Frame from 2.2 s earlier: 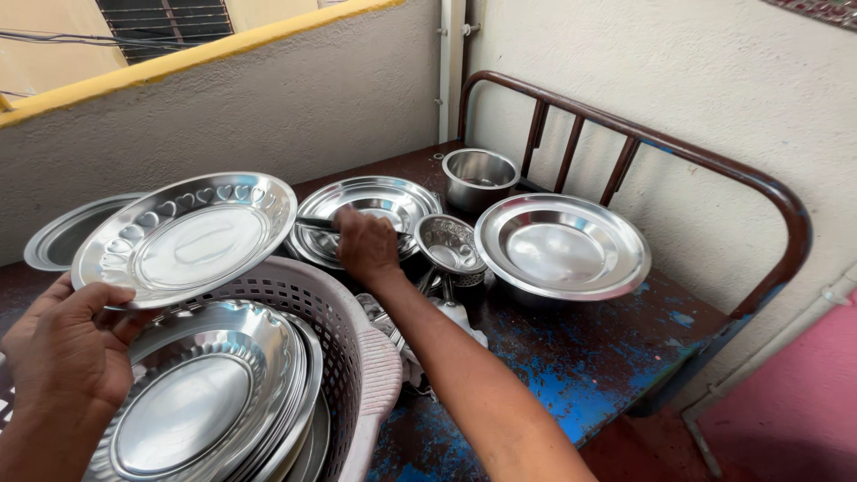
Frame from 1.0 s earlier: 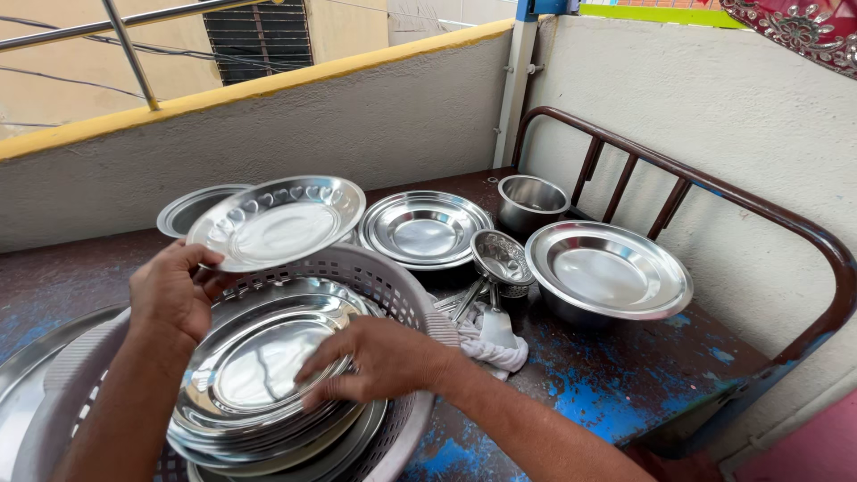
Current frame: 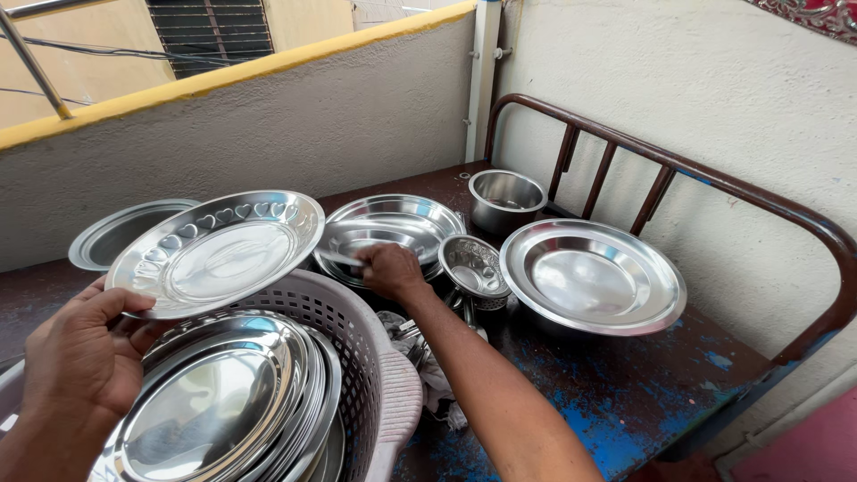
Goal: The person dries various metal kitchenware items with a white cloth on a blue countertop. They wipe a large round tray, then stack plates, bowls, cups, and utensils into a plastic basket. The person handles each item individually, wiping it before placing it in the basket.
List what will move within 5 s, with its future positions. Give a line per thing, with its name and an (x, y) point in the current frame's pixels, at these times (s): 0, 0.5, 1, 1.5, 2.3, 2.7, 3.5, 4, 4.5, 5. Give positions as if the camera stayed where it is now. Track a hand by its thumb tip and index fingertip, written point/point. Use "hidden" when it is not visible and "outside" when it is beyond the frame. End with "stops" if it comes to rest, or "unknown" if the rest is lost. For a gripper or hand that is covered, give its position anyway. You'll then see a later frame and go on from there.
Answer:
heart-embossed steel plate: (217, 253) (111, 216) (84, 227) (171, 322) (198, 395) (206, 386) (206, 393) (236, 381) (212, 389) (213, 375)
plain steel plate: (384, 234) (260, 206) outside outside hidden hidden hidden hidden hidden hidden
wide-rimmed steel plate: hidden (363, 266) (363, 266) (363, 266) (363, 266) (363, 266) (317, 255) outside outside outside
left hand: (144, 300)/(123, 278) (26, 294)/(5, 268) outside (36, 351)/(50, 299) (136, 388)/(143, 359) (160, 393)/(163, 354) (97, 401)/(93, 365) (142, 379)/(119, 331) (139, 383)/(105, 327) (76, 366)/(79, 358)
right hand: (359, 268)/(357, 263) (357, 219)/(349, 204) (276, 411)/(239, 437) outside/(217, 445) (287, 365)/(280, 349) (378, 266)/(369, 255) (350, 241)/(351, 249) (254, 333)/(249, 325) (189, 403)/(157, 398) (253, 371)/(241, 355)

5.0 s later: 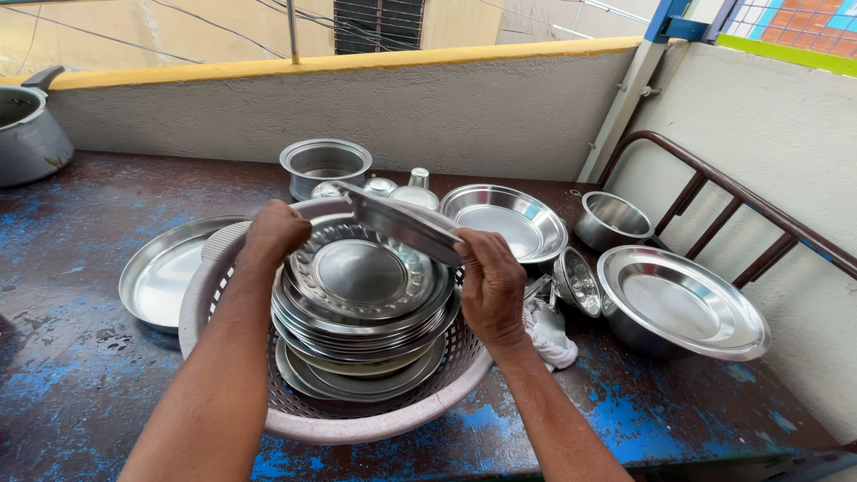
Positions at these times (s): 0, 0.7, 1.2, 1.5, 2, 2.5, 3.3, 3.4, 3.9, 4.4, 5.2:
heart-embossed steel plate: (359, 272) (274, 159) (359, 271) (337, 277) (343, 273) (343, 273) hidden hidden hidden hidden hidden
wide-rimmed steel plate: (402, 224) (358, 275) hidden hidden hidden hidden hidden hidden hidden hidden hidden
large deep steel plate: (682, 300) (682, 300) (682, 300) (682, 300) (684, 290) (715, 286) (377, 244) (355, 257) (352, 265) (368, 265) (365, 263)
left hand: (298, 230)/(296, 227) (197, 179)/(193, 162) (304, 240)/(313, 231) (322, 253)/(317, 233) (638, 280)/(601, 253) (656, 293)/(639, 290) (312, 251)/(302, 252) (292, 265)/(279, 267) (301, 268)/(275, 246) (358, 250)/(347, 212) (518, 282)/(517, 259)
right hand: (460, 241)/(451, 233) (385, 321)/(389, 296) (447, 236)/(459, 263) (518, 225)/(519, 228) (701, 304)/(789, 308) (781, 312)/(834, 308) (445, 244)/(472, 219) (424, 259)/(442, 237) (420, 265)/(440, 245) (446, 231)/(456, 217) (530, 292)/(545, 277)

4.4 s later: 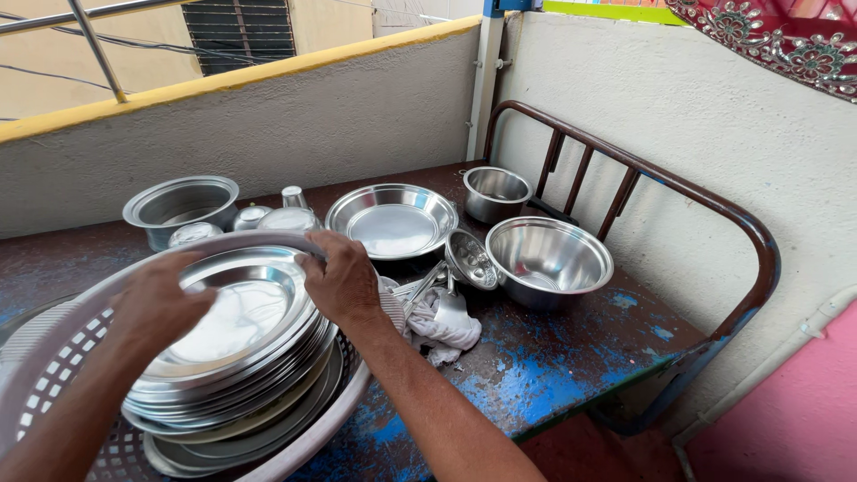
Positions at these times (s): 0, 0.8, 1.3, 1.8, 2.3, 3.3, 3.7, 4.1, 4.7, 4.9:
large deep steel plate: (228, 311) (222, 309) (222, 309) (222, 309) (222, 309) (209, 322) (214, 332) (218, 320) stops
small patterned steel bowl: (471, 260) (471, 260) (471, 260) (471, 260) (471, 260) (471, 260) (471, 260) (471, 260) (467, 255) (449, 238)
left hand: (216, 296)/(196, 257) (401, 284)/(400, 260) (387, 268)/(387, 265) (317, 259)/(312, 245) (141, 348)/(147, 325) (160, 345)/(122, 316) (149, 362)/(134, 345) (255, 299)/(256, 282) (344, 266)/(346, 246) (288, 251)/(290, 238)
right hand: (299, 255)/(311, 236) (425, 289)/(439, 269) (388, 301)/(395, 295) (382, 255)/(380, 253) (123, 417)/(127, 322) (236, 310)/(268, 268) (283, 302)/(301, 285) (281, 272)/(287, 257) (448, 281)/(457, 274) (445, 253)/(453, 241)

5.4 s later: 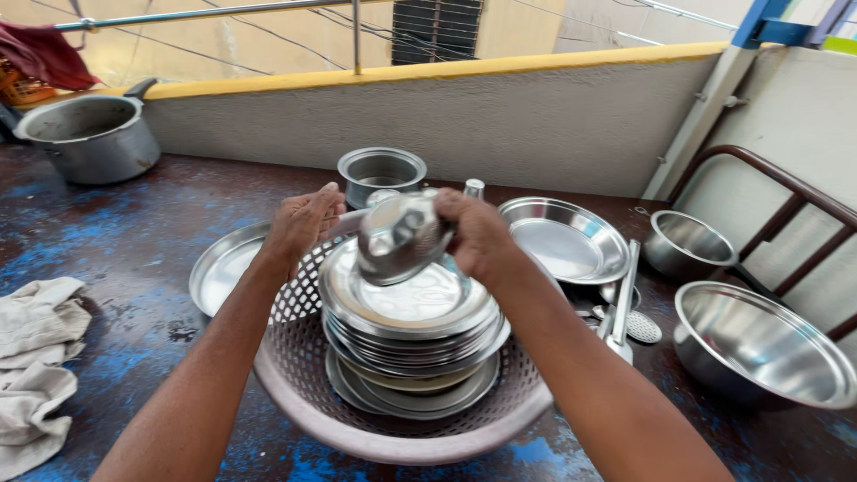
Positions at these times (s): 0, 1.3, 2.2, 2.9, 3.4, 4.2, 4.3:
small patterned steel bowl: (402, 237) (321, 327) hidden hidden hidden hidden hidden
steel tumbler: (474, 190) (474, 190) (489, 162) (481, 179) (482, 162) (464, 181) (452, 206)
steel tumbler: hidden hidden hidden (446, 205) (462, 186) (420, 215) (410, 207)
left hand: (329, 184)/(344, 199) (448, 228)/(439, 217) (436, 211)/(429, 191) (448, 190)/(448, 170) (455, 179)/(452, 182) (404, 189)/(416, 205) (402, 192)/(417, 207)
right hand: (442, 195)/(437, 196) (486, 199)/(504, 180) (500, 157)/(501, 143) (488, 173)/(489, 162) (489, 154)/(494, 145) (476, 185)/(482, 158) (457, 212)/(468, 176)

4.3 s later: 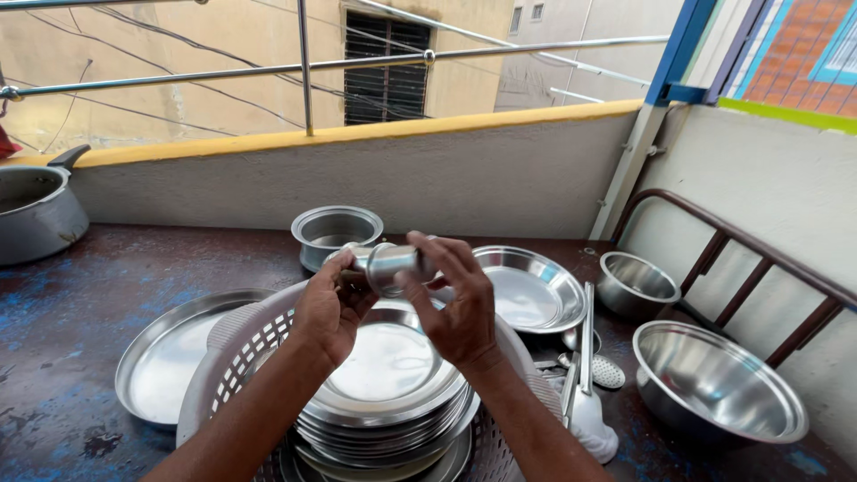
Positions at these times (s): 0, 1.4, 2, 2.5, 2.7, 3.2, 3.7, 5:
steel tumbler: (396, 268) (409, 212) (405, 224) (414, 224) (409, 226) (402, 217) (391, 207) (335, 273)
steel tumbler: (429, 235) (429, 235) (426, 232) (436, 234) (432, 232) (441, 226) (466, 199) (420, 306)
tall steel tumbler: hidden hidden hidden hidden hidden (431, 242) (443, 213) (405, 348)
left hand: (347, 253)/(365, 264) (404, 194)/(405, 205) (403, 203)/(404, 212) (412, 202)/(411, 214) (407, 204)/(407, 216) (399, 197)/(396, 206) (383, 187)/(386, 199) (362, 289)/(318, 241)
right hand: (402, 274)/(411, 236) (428, 223)/(441, 229) (414, 248)/(418, 243) (421, 252)/(423, 257) (418, 252)/(421, 255) (425, 246)/(428, 247) (459, 211)/(455, 197) (398, 333)/(422, 301)

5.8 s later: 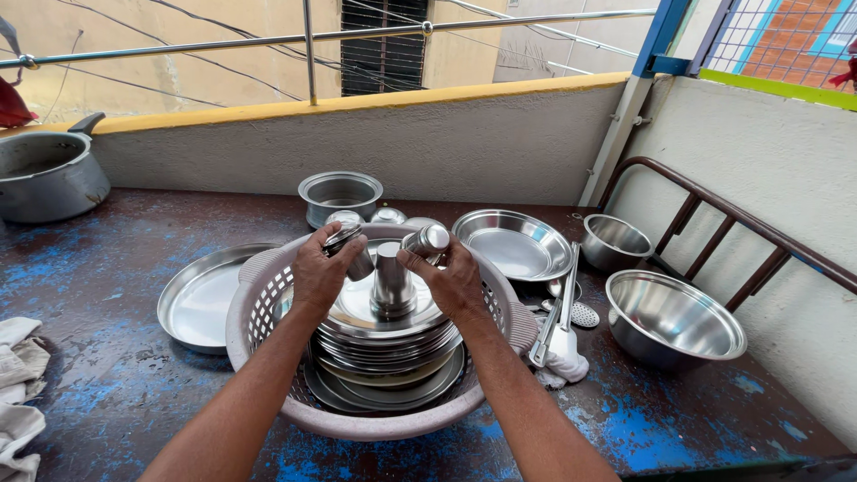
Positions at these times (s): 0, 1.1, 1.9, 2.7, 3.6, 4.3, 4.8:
steel tumbler: (351, 253) (424, 243) (434, 252) (414, 271) (383, 267) (340, 342) (348, 348)
steel tumbler: (424, 242) (439, 252) (443, 254) (434, 262) (382, 249) (345, 316) (365, 331)
tall steel tumbler: (390, 280) (390, 280) (387, 271) (399, 278) (389, 295) (339, 381) (339, 364)
left hand: (362, 242)/(341, 226) (400, 232)/(428, 248) (403, 304)/(362, 254) (400, 308)/(403, 260) (402, 301)/(384, 255) (334, 394)/(347, 335) (334, 395)/(347, 322)
right hand: (401, 257)/(419, 247) (413, 270)/(436, 210) (418, 262)/(441, 228) (411, 263)/(431, 249) (401, 274)/(425, 244) (360, 347)/(349, 275) (369, 354)/(358, 319)

